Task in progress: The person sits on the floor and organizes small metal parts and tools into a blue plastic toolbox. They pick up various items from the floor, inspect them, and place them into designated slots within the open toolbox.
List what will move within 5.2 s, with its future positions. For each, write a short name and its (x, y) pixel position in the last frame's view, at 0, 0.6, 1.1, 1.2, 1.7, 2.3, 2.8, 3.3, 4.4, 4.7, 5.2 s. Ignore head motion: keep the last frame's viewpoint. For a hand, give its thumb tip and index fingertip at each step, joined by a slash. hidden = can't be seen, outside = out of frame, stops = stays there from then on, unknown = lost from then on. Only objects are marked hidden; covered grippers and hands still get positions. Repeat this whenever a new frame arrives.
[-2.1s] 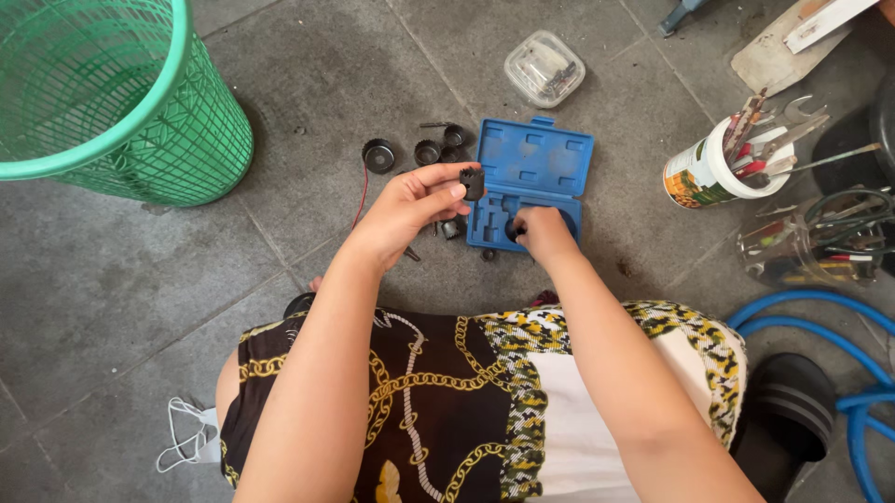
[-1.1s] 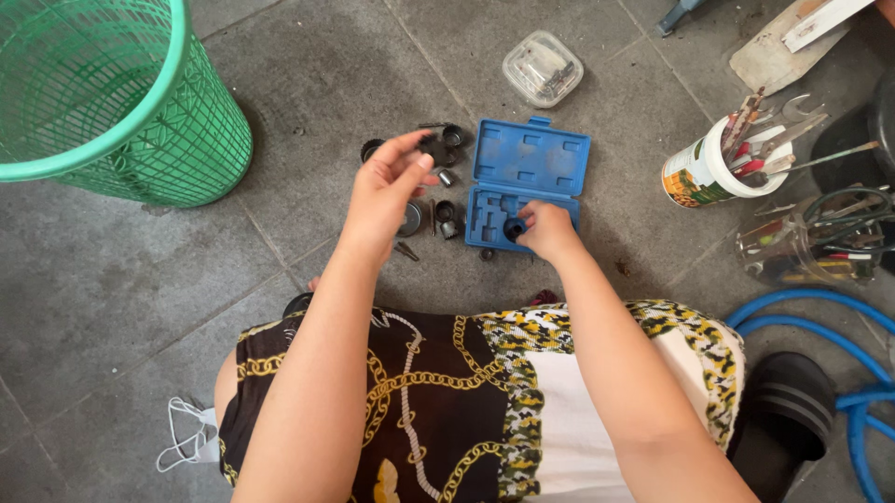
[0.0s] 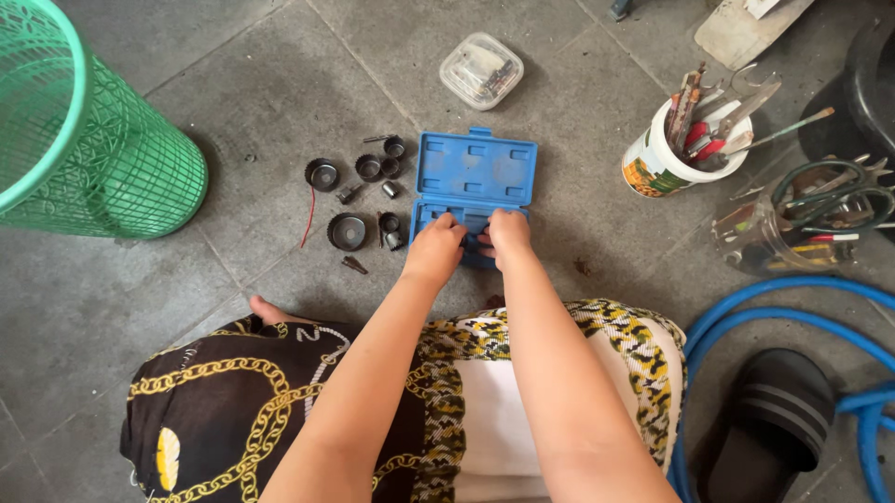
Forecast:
small black hole saw cup: (393, 240) (393, 240) (393, 240) (396, 241) (461, 241) (460, 244) (460, 244) (460, 244) hidden hidden hidden
black hole saw cup: (389, 222) (389, 222) (389, 222) (389, 222) (389, 222) (388, 223) (387, 223) (441, 210) (451, 244) (441, 242) (441, 242)
left hand: (457, 252)/(464, 234) (367, 232)/(360, 225) (402, 244)/(379, 241) (402, 244)/(379, 240) (454, 241)/(444, 220) (420, 225)/(410, 211) (396, 234)/(379, 211) (447, 228)/(435, 198) (378, 254)/(368, 220) (356, 255)/(346, 224) (371, 262)/(375, 252)
right hand: (497, 213)/(490, 219) (496, 214)/(491, 218) (496, 215)/(491, 220) (497, 214)/(491, 220) (495, 213)/(488, 219) (493, 212)/(486, 219) (494, 211)/(488, 218) (463, 203)/(457, 209) (463, 257)/(460, 225) (473, 218)/(473, 202) (427, 201)/(428, 188)

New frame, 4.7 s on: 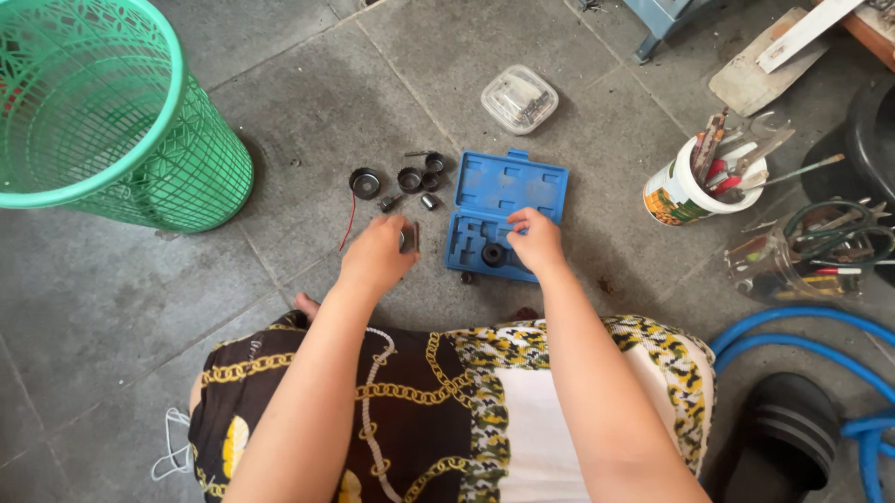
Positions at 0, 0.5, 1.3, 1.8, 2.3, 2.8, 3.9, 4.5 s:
smallest shiny hole saw cup: (429, 201) (429, 201) (447, 200) (554, 238) (553, 256) (551, 256) hidden (552, 256)
small black hole saw cup: (431, 182) (431, 182) (431, 182) (431, 182) (431, 182) (431, 182) (440, 176) (486, 223)
left hand: (413, 260)/(405, 231) (421, 270)/(423, 260) (428, 268)/(437, 263) (428, 277)/(434, 270) (425, 283)/(433, 276) (432, 281)/(437, 275) (441, 281)/(446, 274) (480, 239)/(472, 204)
right hand: (511, 235)/(512, 220) (470, 216)/(472, 204) (451, 205)/(461, 194) (556, 241)/(555, 235) (557, 268)/(555, 248) (558, 269)/(555, 249) (451, 192)/(450, 185) (507, 217)/(503, 217)

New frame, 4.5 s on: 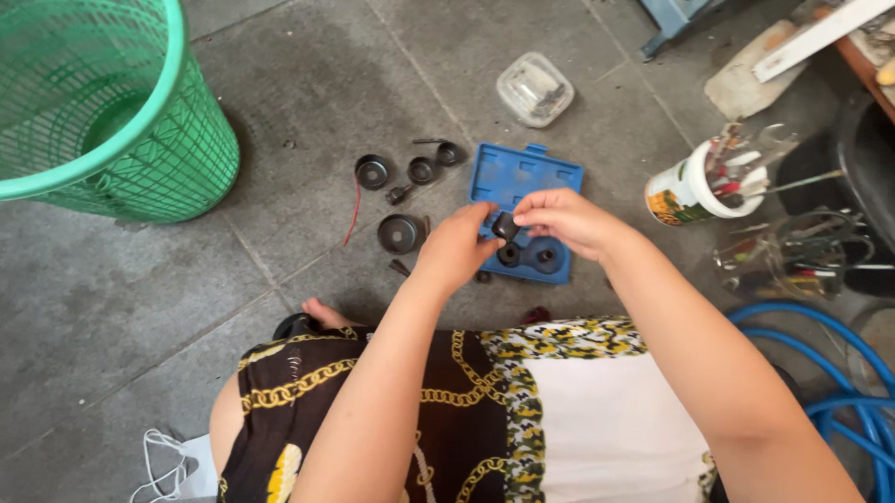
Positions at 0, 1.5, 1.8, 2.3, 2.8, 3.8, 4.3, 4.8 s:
small black hole saw cup: (505, 225) (565, 248) (554, 255) stops
black hole saw cup: (447, 154) (447, 154) (447, 154) (447, 154) (447, 154) (464, 170) (500, 193) (508, 208)
left hand: (500, 242)/(492, 205) (513, 238)/(493, 234) (512, 236)/(495, 237) (495, 254)/(471, 249) (458, 264)/(459, 258) (464, 247)/(455, 234) (504, 221)/(479, 179) (513, 228)/(502, 188)
right hand: (520, 219)/(516, 219) (565, 263)/(564, 238) (559, 270)/(556, 244) (547, 236)/(550, 217) (473, 189)/(471, 172) (467, 173)/(470, 170) (522, 193)/(517, 202) (521, 218)/(531, 187)

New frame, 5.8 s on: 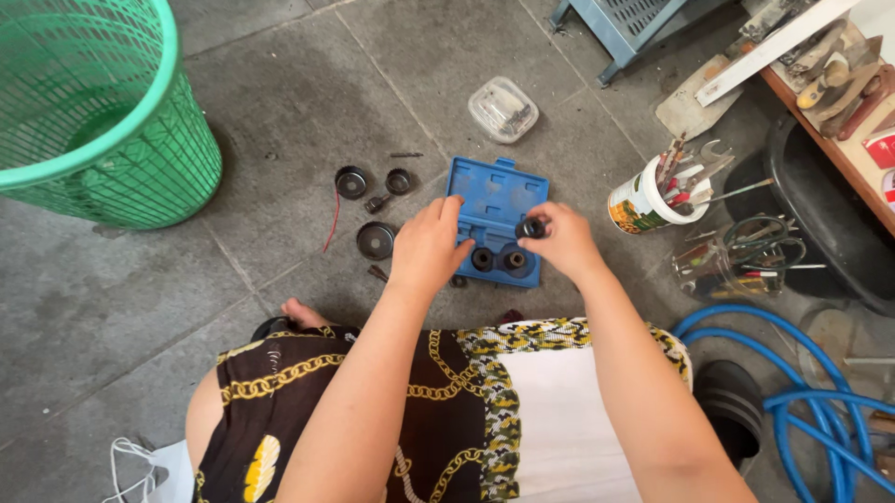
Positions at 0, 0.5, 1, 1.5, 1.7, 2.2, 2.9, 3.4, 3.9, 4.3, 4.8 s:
black hole saw cup: (530, 229) (524, 252) (515, 255) stops
medium black hole saw cup: (399, 182) (399, 182) (399, 182) (399, 182) (399, 182) (393, 176) (411, 187) (452, 184) (467, 196) stops
left hand: (469, 244)/(458, 200) (461, 239)/(454, 208) (454, 233)/(447, 208) (326, 162)/(329, 161) (302, 158)/(314, 159) (283, 158)/(308, 154) (326, 152)/(335, 155) (426, 183)/(428, 179) (449, 197)/(453, 188) stops
right hand: (523, 245)/(531, 218) (524, 270)/(524, 241) (524, 260)/(527, 230) (471, 235)/(474, 212) (437, 226)/(434, 206) (410, 209)/(397, 195) (429, 196)/(418, 189) (487, 200)/(476, 189) (502, 210)/(491, 200) (505, 209)/(495, 202) (510, 211)/(507, 198)

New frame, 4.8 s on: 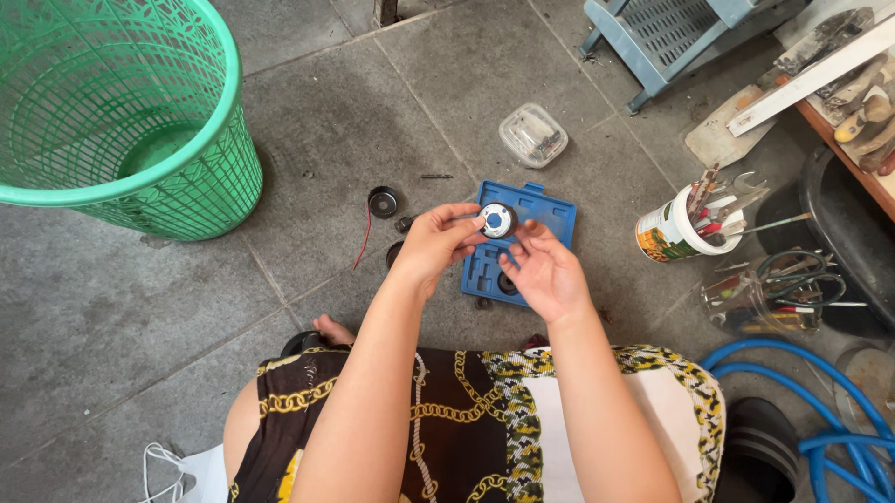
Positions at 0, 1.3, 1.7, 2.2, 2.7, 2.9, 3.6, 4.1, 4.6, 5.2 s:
medium black hole saw cup: (498, 221) (546, 232) (549, 274) (539, 280) (524, 289) stops
large black hole saw cup: (383, 201) (383, 201) (383, 201) (383, 201) (383, 201) (383, 201) (383, 201) (367, 187) (377, 180) (485, 268)
left hand: (479, 222)/(480, 210) (466, 211)/(463, 211) (467, 212)/(464, 213) (467, 210)/(463, 212) (376, 175)/(383, 177) (316, 173)/(331, 172) (290, 174)/(312, 169) (306, 169)/(328, 164) (351, 166)/(365, 166) (458, 313)/(442, 277)
right hand: (535, 240)/(531, 227) (538, 247)/(550, 218) (549, 288)/(555, 263) (544, 295)/(546, 266) (527, 266)/(531, 247) (491, 259)/(492, 243) (396, 224)/(396, 210) (365, 212)/(372, 201) (386, 201)/(379, 197) (491, 275)/(491, 274)

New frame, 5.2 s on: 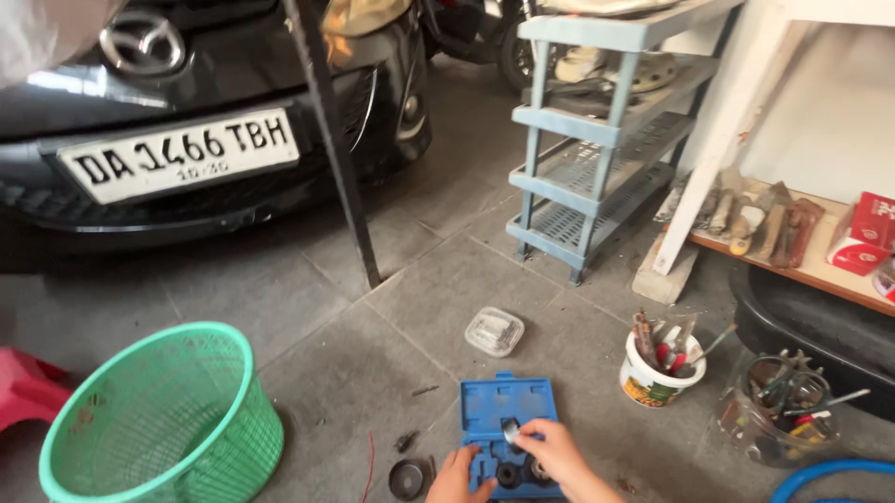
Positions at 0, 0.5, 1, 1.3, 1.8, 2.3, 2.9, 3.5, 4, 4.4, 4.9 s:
large black hole saw cup: (512, 433) (506, 414) (510, 412) (506, 406) (495, 417) (520, 441) (531, 449) stops
left hand: (494, 483)/(477, 446) (509, 438)/(479, 405) (527, 435)/(501, 400) (526, 427)/(503, 396) (512, 434)/(490, 403) (531, 459)/(521, 420) (536, 469)/(531, 431) (497, 453)/(480, 430) (390, 454)/(378, 454) (393, 466)/(375, 468) (420, 460)/(410, 463)
right hand: (515, 439)/(517, 439) (516, 415)/(514, 417) (524, 409)/(523, 412) (523, 404)/(519, 407) (574, 385)/(582, 384) (580, 384)/(588, 383) (574, 383)/(581, 382) (568, 387)/(576, 384) (562, 391)/(569, 389) (559, 393)/(567, 390) (549, 396)/(557, 393)

